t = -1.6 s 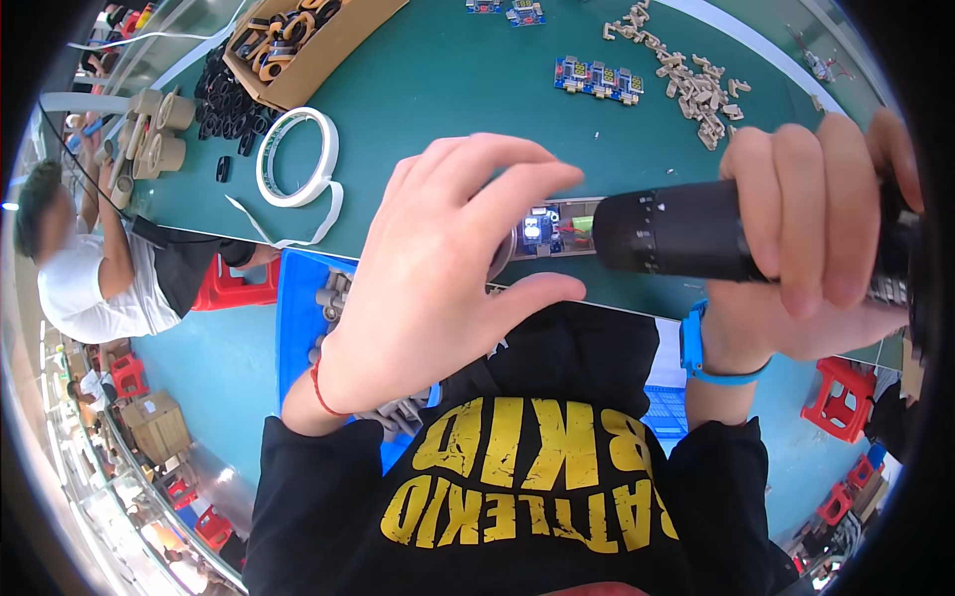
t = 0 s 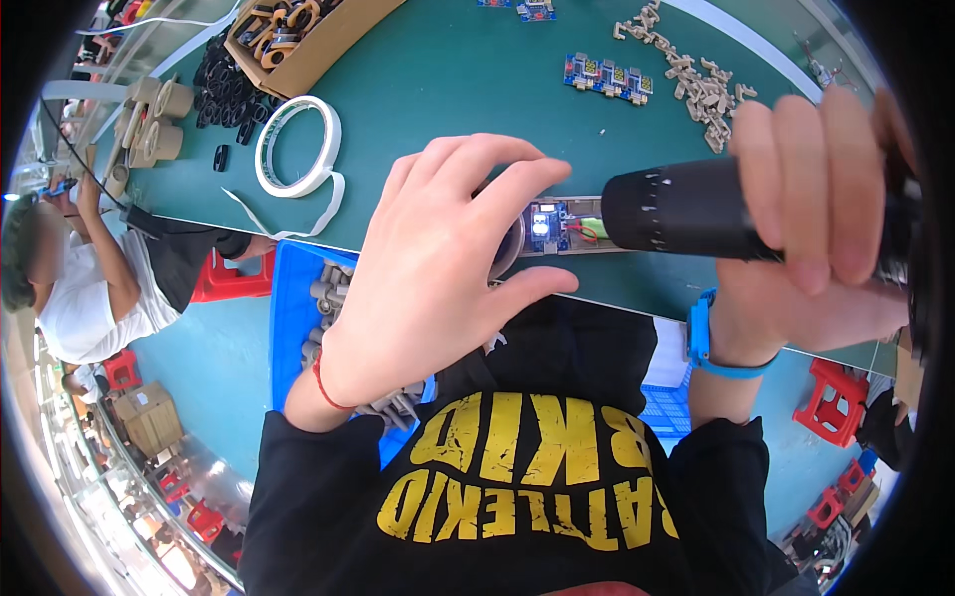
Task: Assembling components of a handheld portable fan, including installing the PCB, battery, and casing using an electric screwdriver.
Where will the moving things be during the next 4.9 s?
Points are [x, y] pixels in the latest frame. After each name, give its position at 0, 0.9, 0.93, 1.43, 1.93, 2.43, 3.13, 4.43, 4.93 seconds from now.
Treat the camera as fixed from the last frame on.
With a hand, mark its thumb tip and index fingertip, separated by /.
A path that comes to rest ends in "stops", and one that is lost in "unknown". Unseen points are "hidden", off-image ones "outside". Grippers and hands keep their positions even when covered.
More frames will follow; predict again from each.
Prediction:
black electric screwdriver: [754, 212] [445, 294] [431, 313] [485, 236] [510, 232] [624, 226] [845, 251] [858, 231] [858, 231]
beige handheld fan body: [546, 226] [556, 221] [560, 226] [566, 219] [568, 226] [566, 217] [533, 218] [542, 239] [549, 242]
beige fan handle cover: hidden hidden hidden [727, 236] [727, 236] [727, 236] [727, 236] [741, 250] [763, 234]
left hand: [545, 260]/[556, 182] [549, 247]/[544, 192] [551, 246]/[544, 191] [558, 236]/[547, 190] [552, 239]/[538, 201] [555, 240]/[546, 191] [518, 272]/[528, 166] [520, 270]/[543, 207] [523, 271]/[547, 207]

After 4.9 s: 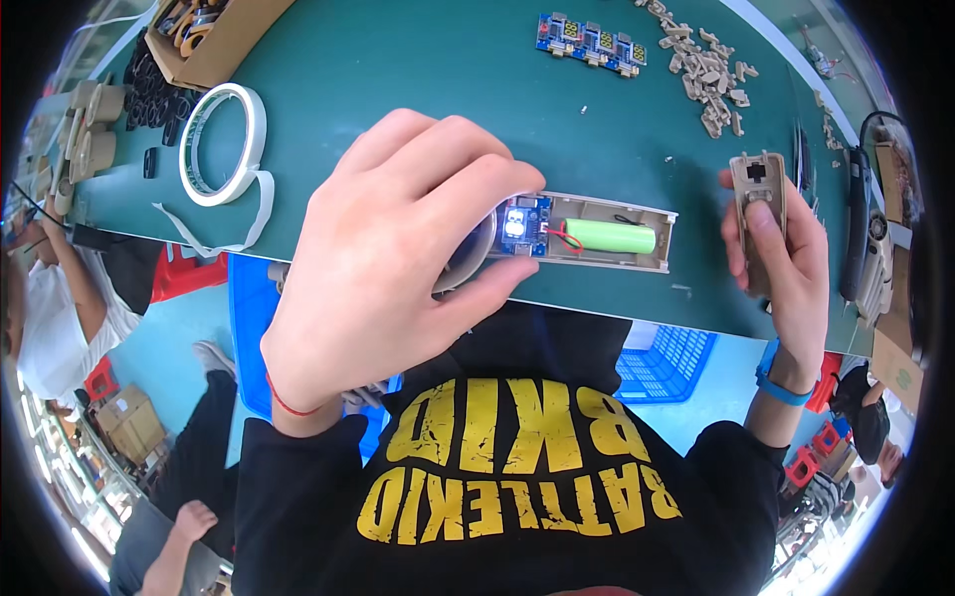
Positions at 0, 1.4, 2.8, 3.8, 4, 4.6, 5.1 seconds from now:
beige handheld fan body: [527, 226] [534, 233] [513, 256] [513, 262] [508, 268] [534, 241] [593, 290]
beige fan handle cover: [761, 221] [704, 248] [596, 254] [593, 266] [585, 277] [589, 282] [632, 349]
left hand: [496, 259]/[525, 187] [503, 262]/[546, 170] [509, 289]/[499, 201] [518, 309]/[509, 207] [538, 315]/[518, 200] [544, 240]/[493, 114] [616, 321]/[586, 145]
right hand: [762, 204]/[731, 179] [697, 276]/[682, 193] [624, 317]/[617, 232] [615, 288]/[605, 284] [579, 293]/[601, 312] [577, 295]/[572, 285] [627, 366]/[584, 306]

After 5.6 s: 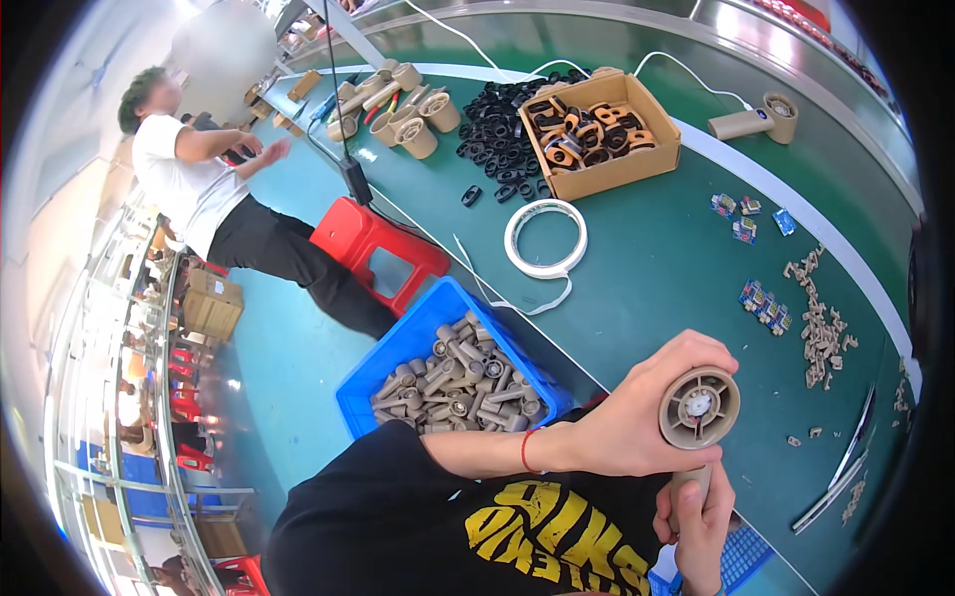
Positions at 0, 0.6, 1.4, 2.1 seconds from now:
beige handheld fan body: [692, 451] [687, 421] [690, 418] [712, 355]
beige fan handle cover: [688, 495] [689, 463] [694, 460] [698, 413]
left hand: [709, 457]/[734, 369] [688, 477]/[716, 309] [711, 455]/[712, 311] [723, 381]/[732, 372]
right hand: [698, 474]/[678, 464] [675, 470]/[685, 422] [677, 465]/[675, 420] [780, 458]/[788, 450]

